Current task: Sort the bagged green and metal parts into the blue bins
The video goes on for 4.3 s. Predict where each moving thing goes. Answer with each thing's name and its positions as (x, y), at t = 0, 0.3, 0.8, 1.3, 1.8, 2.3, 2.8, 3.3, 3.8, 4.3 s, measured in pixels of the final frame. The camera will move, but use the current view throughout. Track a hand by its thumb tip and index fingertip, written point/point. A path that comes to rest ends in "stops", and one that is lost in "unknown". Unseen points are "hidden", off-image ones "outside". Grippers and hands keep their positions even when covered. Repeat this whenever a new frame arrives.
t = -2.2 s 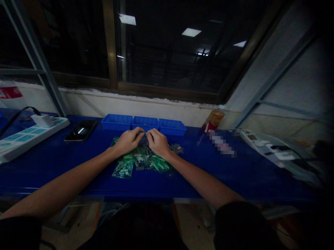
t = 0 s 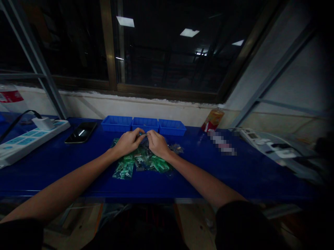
small clear plastic parts bag: (146, 135) (144, 136) (145, 136) (144, 136) (161, 127) (158, 127) (144, 133) (148, 133) (141, 132) (146, 134)
left hand: (144, 136)/(145, 134) (143, 135)/(143, 135) (144, 135)/(143, 136) (142, 134)/(142, 136) (143, 142)/(142, 141) (141, 142)/(143, 134) (140, 131)/(140, 130) (145, 137)/(148, 133) (141, 130)/(142, 130) (144, 130)/(145, 136)
right hand: (148, 135)/(146, 136) (146, 136)/(146, 137) (147, 135)/(146, 138) (145, 137)/(144, 134) (161, 127)/(162, 126) (158, 127)/(159, 125) (148, 129)/(148, 138) (152, 131)/(149, 132) (144, 137)/(141, 136) (150, 135)/(144, 133)

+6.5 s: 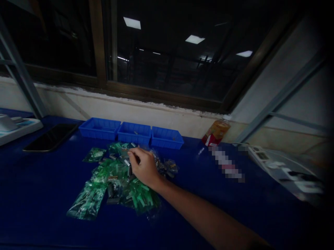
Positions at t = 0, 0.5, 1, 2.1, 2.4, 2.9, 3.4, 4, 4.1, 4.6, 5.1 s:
small clear plastic parts bag: (127, 153) (126, 150) (125, 152) (135, 147) (131, 145) (140, 143) (133, 143) (133, 149) (134, 146) (138, 150) (132, 150)
clear bag of silver metal parts: (114, 192) (114, 192) (114, 192) (114, 192) (114, 192) (114, 192) (114, 192) (114, 192) (114, 192) (117, 185) (111, 201)
right hand: (131, 153)/(127, 155) (132, 152)/(127, 152) (133, 154)/(129, 154) (140, 149)/(136, 147) (138, 152)/(131, 147) (142, 146)/(138, 145) (141, 147)/(134, 146) (136, 152)/(135, 150) (136, 153)/(134, 150) (149, 141)/(143, 147) (136, 151)/(135, 152)

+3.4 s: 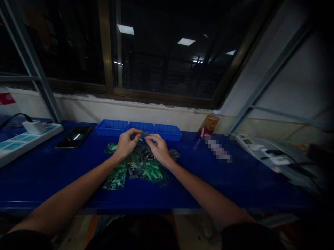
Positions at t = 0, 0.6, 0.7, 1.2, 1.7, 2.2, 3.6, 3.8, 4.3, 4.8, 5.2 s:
clear bag of silver metal parts: (134, 170) (134, 170) (134, 170) (135, 167) (132, 177) stops
left hand: (141, 135)/(142, 135) (139, 138)/(143, 140) (141, 136)/(143, 140) (144, 141)/(149, 142) (137, 140)/(142, 143) (136, 143)/(146, 141) (141, 138)/(141, 139) (143, 143)/(145, 143) (142, 143)/(145, 143) (143, 135)/(140, 150) (146, 138)/(142, 144)
right hand: (150, 138)/(144, 138) (147, 142)/(145, 142) (147, 143)/(144, 141) (156, 133)/(152, 139) (146, 142)/(145, 143) (149, 137)/(149, 135) (145, 142)/(144, 145) (148, 138)/(147, 146) (144, 145)/(145, 142) (152, 142)/(148, 141) (151, 141)/(147, 138)

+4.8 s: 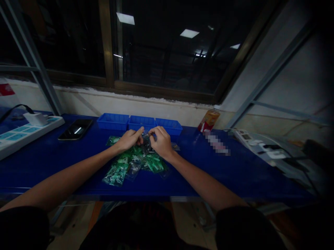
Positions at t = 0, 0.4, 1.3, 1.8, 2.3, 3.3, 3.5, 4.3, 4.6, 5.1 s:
left hand: (144, 128)/(142, 143) (147, 131)/(143, 137) (145, 135)/(140, 144) (143, 134)/(144, 134) (142, 132)/(144, 132) (143, 131)/(142, 135) (143, 132)/(142, 136) (143, 135)/(143, 135) (143, 134)/(143, 135) (140, 123)/(145, 139)
right hand: (153, 135)/(150, 134) (152, 134)/(149, 132) (148, 135)/(147, 137) (146, 138)/(146, 137) (146, 135)/(147, 135) (148, 135)/(148, 135) (148, 136)/(147, 135) (147, 129)/(145, 140) (147, 130)/(145, 138) (149, 134)/(148, 134)

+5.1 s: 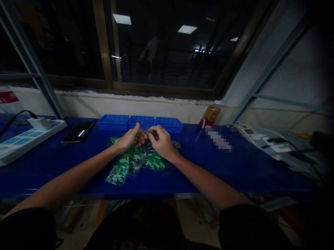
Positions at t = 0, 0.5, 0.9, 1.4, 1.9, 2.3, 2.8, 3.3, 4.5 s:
left hand: (140, 122)/(145, 138) (141, 128)/(143, 128) (142, 131)/(144, 128) (142, 125)/(145, 134) (143, 130)/(143, 129) (143, 134)/(146, 135) (146, 130)/(143, 137) (143, 131)/(142, 130) (143, 130)/(142, 134)

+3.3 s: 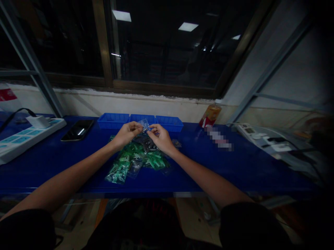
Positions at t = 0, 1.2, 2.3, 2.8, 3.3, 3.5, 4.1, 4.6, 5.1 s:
small clear plastic parts bag: (144, 126) (146, 127) (167, 113) (166, 131) (159, 135) (154, 128) (147, 130) (145, 131) (144, 134)
left hand: (144, 129)/(142, 129) (143, 129)/(142, 133) (146, 135)/(146, 135) (146, 145)/(148, 142) (147, 145)/(148, 142) (148, 142)/(147, 140) (145, 133)/(144, 133) (143, 133)/(144, 134) (141, 130)/(143, 128)
right hand: (148, 132)/(149, 127) (149, 130)/(150, 135) (167, 118)/(168, 118) (167, 129)/(167, 129) (161, 131)/(162, 132) (158, 128)/(160, 128) (146, 135)/(147, 134) (150, 127)/(148, 136) (148, 131)/(149, 134)

